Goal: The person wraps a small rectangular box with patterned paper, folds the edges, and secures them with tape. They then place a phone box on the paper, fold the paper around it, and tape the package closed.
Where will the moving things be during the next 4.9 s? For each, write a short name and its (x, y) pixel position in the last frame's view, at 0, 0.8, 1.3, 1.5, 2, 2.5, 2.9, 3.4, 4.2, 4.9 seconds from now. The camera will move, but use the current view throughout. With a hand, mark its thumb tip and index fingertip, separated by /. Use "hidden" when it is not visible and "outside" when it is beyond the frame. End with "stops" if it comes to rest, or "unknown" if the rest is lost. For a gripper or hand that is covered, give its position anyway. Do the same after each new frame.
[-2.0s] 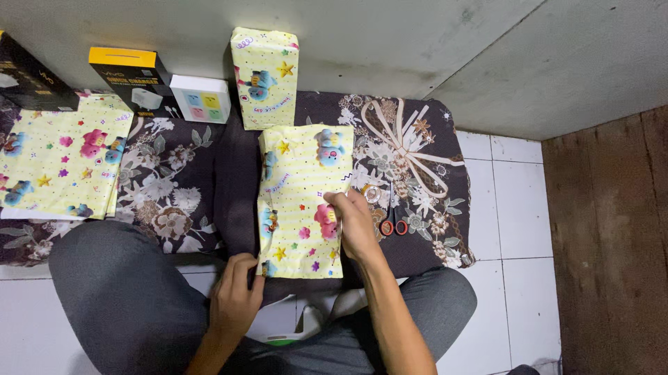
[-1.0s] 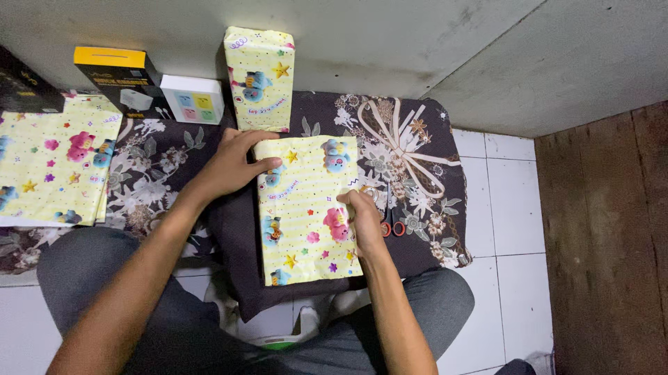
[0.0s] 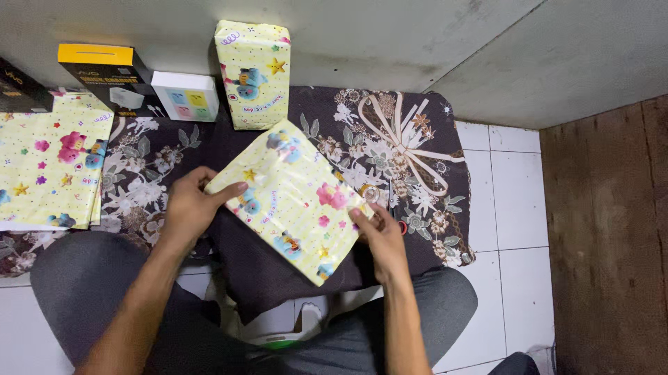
yellow patterned wrapping paper folded around a box: (292, 200) (285, 205) (284, 205) (285, 206) (286, 206) (286, 206) (285, 206) (284, 207) (282, 213) (282, 213)
left hand: (243, 188)/(226, 190) (227, 232)/(227, 246) (224, 230)/(224, 241) (224, 230)/(224, 242) (223, 230)/(223, 242) (228, 236)/(224, 216) (243, 246)/(270, 216) (248, 236)/(269, 213) (239, 206)/(214, 178) (221, 221)/(228, 228)
right hand: (354, 215)/(365, 206) (349, 224)/(345, 231) (350, 221)/(346, 232) (352, 221)/(347, 232) (352, 221)/(348, 226) (353, 219)/(350, 228) (349, 218)/(355, 222) (286, 228)/(292, 196) stops

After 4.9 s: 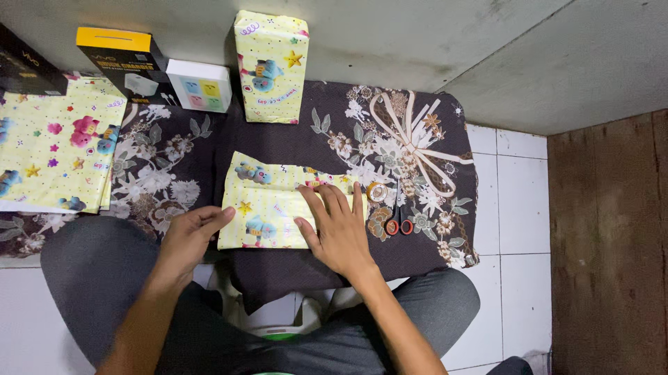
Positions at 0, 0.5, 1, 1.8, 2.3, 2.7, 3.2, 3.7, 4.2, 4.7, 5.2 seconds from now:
yellow patterned wrapping paper folded around a box: (292, 206) (295, 207) (291, 206) (291, 208) (292, 216) (292, 231) (289, 245) (290, 253) (291, 258) (291, 213) (293, 217)
left hand: (231, 211)/(237, 219) (276, 226)/(274, 186) (237, 197)/(238, 206) (280, 260)/(270, 194) (272, 252)/(277, 194) (275, 272)/(277, 232) (267, 280)/(258, 232) (262, 287)/(262, 235) (257, 280)/(261, 241) (253, 237)/(263, 218) (263, 255)/(268, 227)
right hand: (298, 219)/(305, 187) (297, 220)/(305, 186) (297, 222)/(302, 188) (294, 224)/(301, 190) (293, 231)/(307, 195) (304, 261)/(309, 226) (305, 275)/(305, 248) (311, 280)/(306, 260) (323, 280)/(325, 242) (313, 238)/(314, 231) (316, 252)/(313, 238)

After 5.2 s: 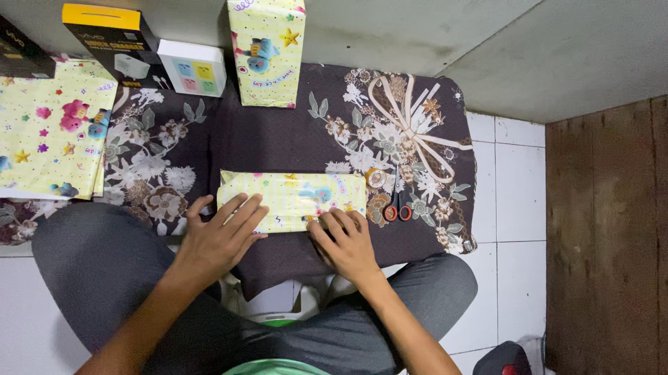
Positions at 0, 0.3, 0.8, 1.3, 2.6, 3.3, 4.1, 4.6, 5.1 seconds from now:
left hand: (261, 240)/(266, 211) (260, 233)/(259, 210) (229, 177)/(232, 182) (217, 171)/(206, 164) (271, 224)/(274, 196) (268, 221)/(276, 203) (269, 226)/(283, 219) (274, 230)/(284, 219) (284, 230)/(288, 220)
right hand: (314, 237)/(311, 223) (306, 235)/(312, 214) (307, 225)/(311, 215) (306, 225)/(311, 214) (307, 227)/(311, 178) (303, 225)/(307, 175) (377, 190)/(380, 179) (369, 197)/(371, 187) (375, 194)/(378, 186)

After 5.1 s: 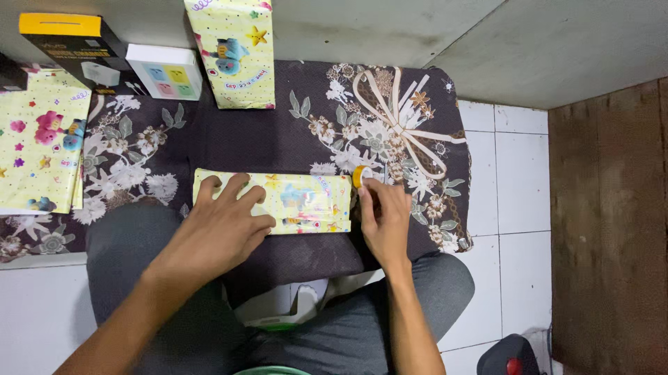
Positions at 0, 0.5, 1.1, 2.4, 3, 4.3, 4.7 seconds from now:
small tape roll with yellow core: (361, 177) (340, 190) (318, 195) (319, 214) (306, 223) (299, 222) (301, 220)
left hand: (266, 235)/(271, 224) (269, 235)/(275, 221) (316, 215)/(327, 177) (306, 233)/(317, 214) (293, 212)/(295, 205) (291, 210)/(287, 184) (289, 202)/(295, 186)
right hand: (362, 192)/(365, 183) (344, 207)/(347, 197) (332, 209)/(329, 196) (314, 230)/(327, 219) (300, 241)/(319, 218) (296, 240)/(308, 225) (296, 239)/(309, 225)

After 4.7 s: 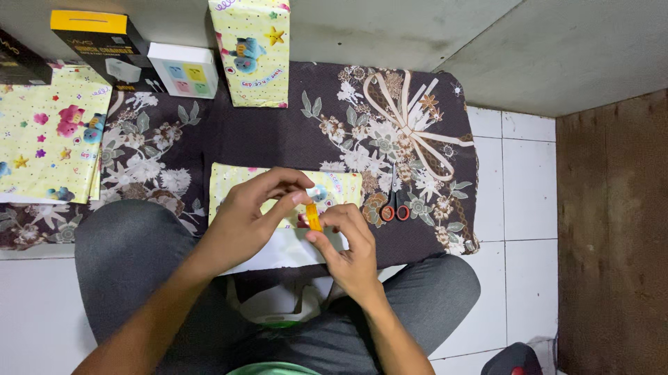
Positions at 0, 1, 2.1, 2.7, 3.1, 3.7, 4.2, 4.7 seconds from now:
small tape roll with yellow core: (313, 217) (327, 226) (297, 228) (292, 236) (295, 240) (298, 247) (298, 249) (297, 239)
scissors with red and black handles: (395, 200) (396, 200) (356, 214) (337, 234) (335, 238) (334, 240) stops
left hand: (302, 199)/(307, 184) (319, 238)/(322, 194) (297, 239)/(300, 191) (297, 253)/(306, 206) (298, 255)/(312, 210) (299, 262)/(314, 222) (303, 265)/(318, 226) (298, 255)/(313, 211)
right hand: (307, 236)/(320, 222) (387, 212)/(402, 195) (379, 244)/(362, 209) (364, 258)/(343, 229) (360, 260)/(338, 232) (360, 260)/(337, 234) (361, 260)/(337, 237) (364, 268)/(339, 235)

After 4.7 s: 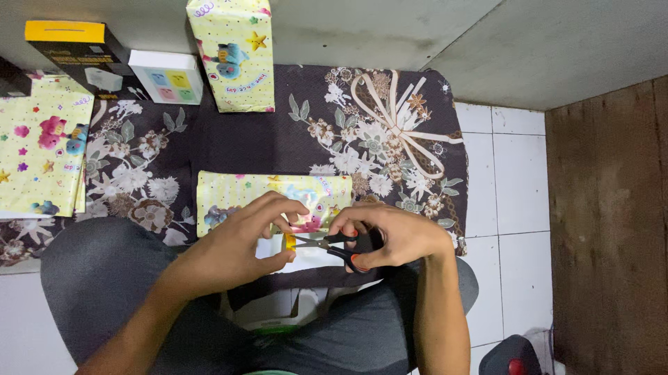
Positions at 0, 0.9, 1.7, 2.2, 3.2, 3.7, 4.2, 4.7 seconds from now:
small tape roll with yellow core: (289, 243) (324, 240) (321, 233) (325, 232) (366, 187) stops
scissors with red and black handles: (329, 246) (384, 194) stops
left hand: (291, 259)/(305, 214) (324, 245)/(327, 205) (321, 243)/(320, 201) (318, 239)/(317, 197) (311, 227)/(310, 197) (316, 234)/(312, 200) (295, 235)/(293, 204) (263, 291)/(263, 262)
right hand: (358, 269)/(332, 237) (377, 207)/(394, 197) (328, 247)/(321, 209) (329, 254)/(327, 217) (365, 197)/(371, 175) (321, 223)/(321, 211) (325, 229)/(325, 227) (305, 261)/(309, 248)

